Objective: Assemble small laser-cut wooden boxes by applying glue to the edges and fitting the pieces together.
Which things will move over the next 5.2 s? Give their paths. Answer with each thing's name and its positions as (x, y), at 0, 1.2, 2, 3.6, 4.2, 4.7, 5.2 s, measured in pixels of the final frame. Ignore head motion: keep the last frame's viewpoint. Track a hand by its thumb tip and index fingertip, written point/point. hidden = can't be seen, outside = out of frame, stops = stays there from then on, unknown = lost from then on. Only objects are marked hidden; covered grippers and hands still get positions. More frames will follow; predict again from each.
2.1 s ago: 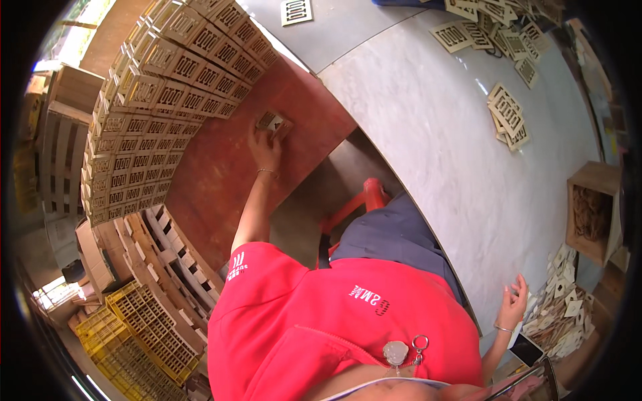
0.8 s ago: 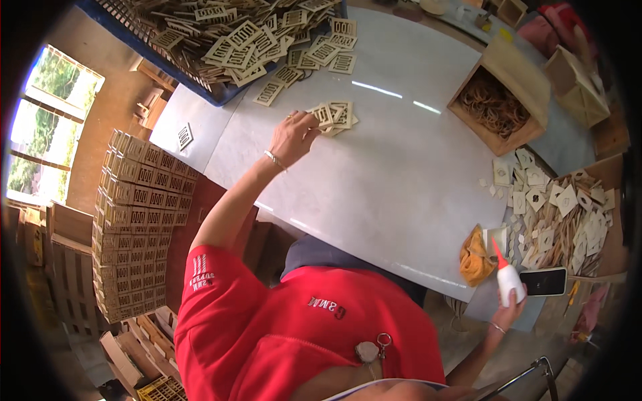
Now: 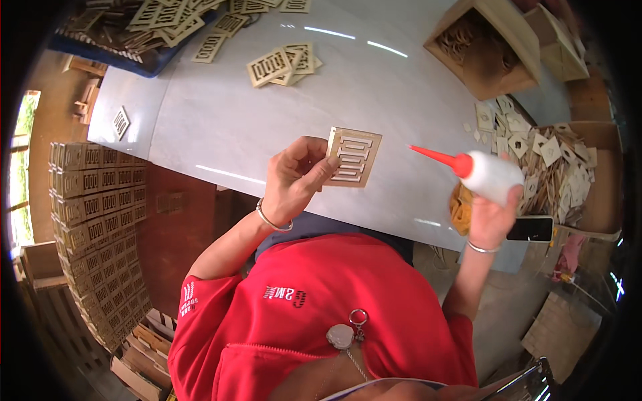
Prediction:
white glue bottle with red nozzle: (487, 175) (469, 171) (482, 179) (468, 183) (472, 186) (470, 191) (463, 184)
slotted wooden panel: (352, 157) (372, 170) (384, 169) (341, 127) (347, 128) stops
slotted wooden panel: (269, 67) (269, 67) (269, 67) (269, 67) (268, 72) (345, 149) (374, 184)
left hand: (332, 159)/(329, 156) (351, 171)/(349, 169) (346, 163)/(348, 163) (328, 133)/(317, 123) (258, 86)/(261, 74) (322, 161)/(318, 156) (355, 185)/(350, 183)
right hand: (520, 187)/(508, 158) (496, 179)/(504, 143) (508, 184)/(505, 159) (496, 186)/(482, 161) (498, 197)/(486, 168) (499, 204)/(492, 164) (491, 194)/(494, 158)

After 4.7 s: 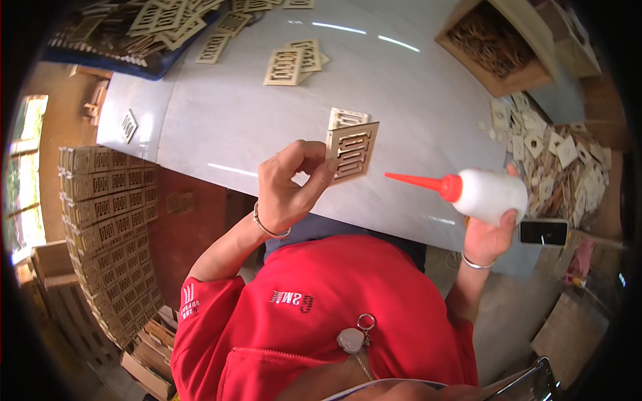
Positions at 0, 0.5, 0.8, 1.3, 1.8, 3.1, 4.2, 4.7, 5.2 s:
white glue bottle with red nozzle: (483, 194) (477, 188) (484, 191) (496, 195) (490, 192) (485, 202) (486, 201) (483, 192) (486, 192)
slotted wooden panel: (351, 152) (382, 189) (381, 189) (382, 187) (379, 181) (341, 137) stops
slotted wooden panel: (283, 66) (283, 66) (283, 66) (283, 66) (283, 66) (283, 66) (328, 126) (382, 187) (383, 193)
left hand: (328, 165)/(323, 159) (363, 190)/(358, 187) (361, 191)/(358, 187) (357, 183)/(356, 181) (349, 172)/(356, 172) (303, 124)/(292, 122) (304, 146)/(313, 141) (365, 184)/(361, 179) (368, 189)/(365, 182)
right hand: (514, 211)/(507, 166) (506, 200)/(509, 159) (509, 202)/(513, 164) (519, 203)/(521, 174) (515, 199)/(512, 169) (513, 210)/(499, 177) (515, 212)/(503, 176) (511, 204)/(511, 164) (510, 203)/(513, 166)

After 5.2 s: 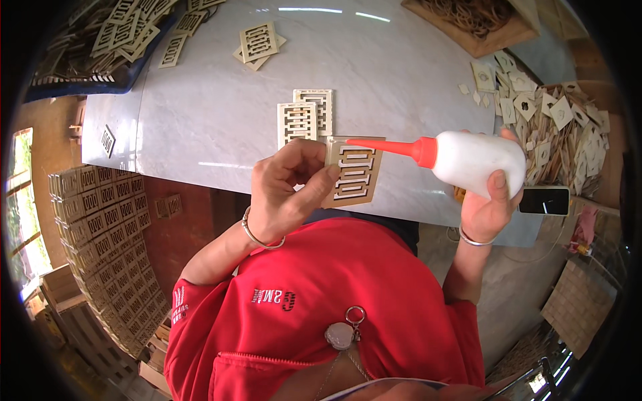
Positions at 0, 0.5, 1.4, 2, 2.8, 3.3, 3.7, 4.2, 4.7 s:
white glue bottle with red nozzle: (471, 160) (484, 167) (476, 174) (476, 181) (471, 168) (474, 169) (477, 177) (475, 168) (465, 162)
slotted wooden panel: (352, 171) (353, 172) (347, 162) (304, 145) (286, 137) stops
slotted wooden panel: (258, 41) (258, 41) (258, 41) (258, 41) (260, 43) (266, 45) (289, 99) (347, 160) (356, 173)
left hand: (332, 170)/(329, 162) (328, 165)/(327, 159) (317, 151)/(322, 147) (278, 139)/(284, 139) (266, 43)/(238, 45) (258, 50)/(242, 51) (279, 134)/(276, 130) (331, 150)/(326, 138) (344, 163)/(336, 155)
right hand: (500, 172)/(501, 129) (513, 174)/(510, 140) (505, 180)/(499, 142) (505, 190)/(488, 146) (500, 174)/(482, 139) (504, 174)/(488, 140) (508, 187)/(490, 145) (507, 182)/(503, 137) (494, 173)/(496, 131)

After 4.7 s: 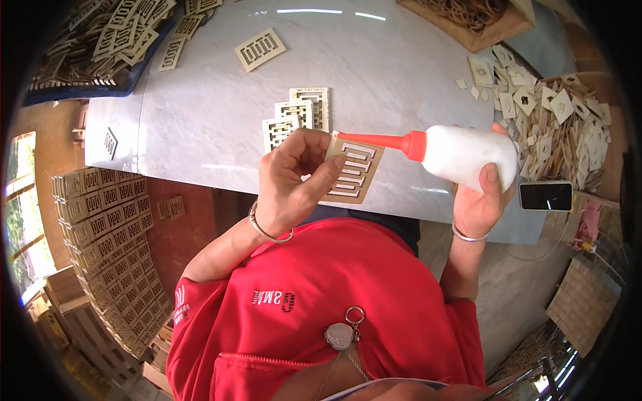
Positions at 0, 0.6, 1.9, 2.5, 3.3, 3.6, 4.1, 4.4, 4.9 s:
white glue bottle with red nozzle: (462, 155) (485, 170) hidden (507, 202) (504, 196) stops
slotted wooden panel: (350, 168) (353, 167) (365, 157) (366, 159) (375, 161) stops
square wooden piece with lantern cutout: hidden hidden hidden (507, 105) (503, 104) (512, 108) (452, 117) (489, 113) (519, 114)
left hand: (338, 159)/(330, 151) (334, 153)/(330, 146) (335, 137)/(339, 130) (342, 147)/(341, 144) (343, 161)/(340, 140) (343, 160)/(342, 140) (419, 127)/(410, 106) (481, 109)/(474, 106) (512, 111)/(508, 99)
right hand: (492, 165)/(494, 124) (510, 178)/(513, 144) unknown

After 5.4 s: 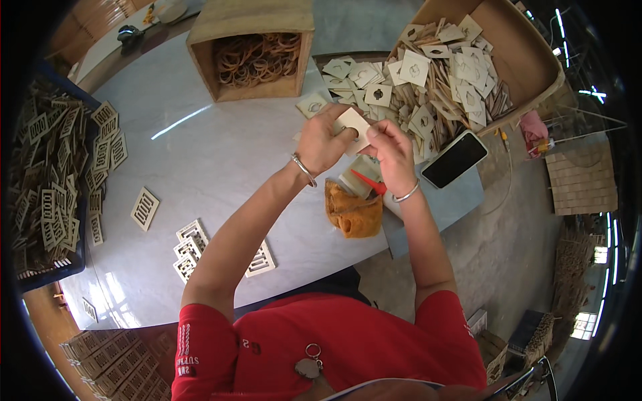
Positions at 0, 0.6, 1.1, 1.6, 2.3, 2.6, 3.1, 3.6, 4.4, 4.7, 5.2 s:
slotted wooden panel: (187, 250) (187, 250) (187, 250) (187, 250) (187, 250) (187, 250) (187, 250) (187, 250) (187, 250) (187, 250) (221, 262)
slotted wooden panel: (185, 268) (185, 268) (185, 268) (185, 268) (185, 268) (185, 268) (193, 275) (229, 263) (239, 260) stops
square wooden piece with lantern cutout: (352, 130) (350, 153) (272, 197) (271, 206) (241, 231) (240, 237) stops
left hand: (347, 129)/(356, 110) (348, 156)/(365, 119) (271, 192)/(274, 174) (259, 251)/(246, 230) (266, 278)/(264, 263) (222, 279)/(206, 270) (189, 275)/(182, 280) (220, 257)/(214, 264) (241, 256)/(229, 253) (204, 270)/(179, 237) (243, 281)/(198, 240)
right hand: (371, 129)/(366, 132) (359, 131)/(348, 128) (294, 215)/(295, 202) (290, 203)/(292, 196) (262, 219)/(261, 215) (264, 227)/(262, 225) (262, 223)/(262, 222) (260, 227)/(261, 224) (262, 230)/(256, 229) (276, 230)/(272, 206) (263, 287)/(256, 265)

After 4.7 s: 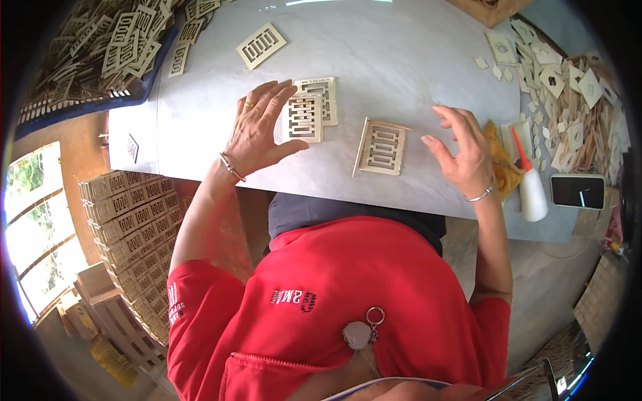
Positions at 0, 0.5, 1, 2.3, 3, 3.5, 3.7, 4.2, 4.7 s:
slotted wooden panel: (320, 96) (320, 96) (320, 96) (320, 96) (320, 96) (319, 103) (324, 96) (411, 116) (395, 152)
slotted wooden panel: (303, 118) (373, 135) (440, 152) (406, 155) (396, 157) (397, 159) (397, 159) (397, 159) hidden
left hand: (306, 139)/(297, 89) (368, 173)/(344, 95) (370, 125)/(355, 105) (386, 123)/(380, 114) (385, 124)/(378, 114) (319, 124)/(318, 71) (326, 122)/(314, 66) (391, 172)/(381, 80) (367, 158)/(361, 133)
right hand: (425, 137)/(438, 110) (396, 192)/(400, 162) (441, 167)/(438, 165) (405, 174)/(410, 165) (401, 176)/(407, 166) (453, 187)/(466, 158) (452, 170)/(465, 137) (410, 184)/(434, 100) (416, 183)/(405, 133)

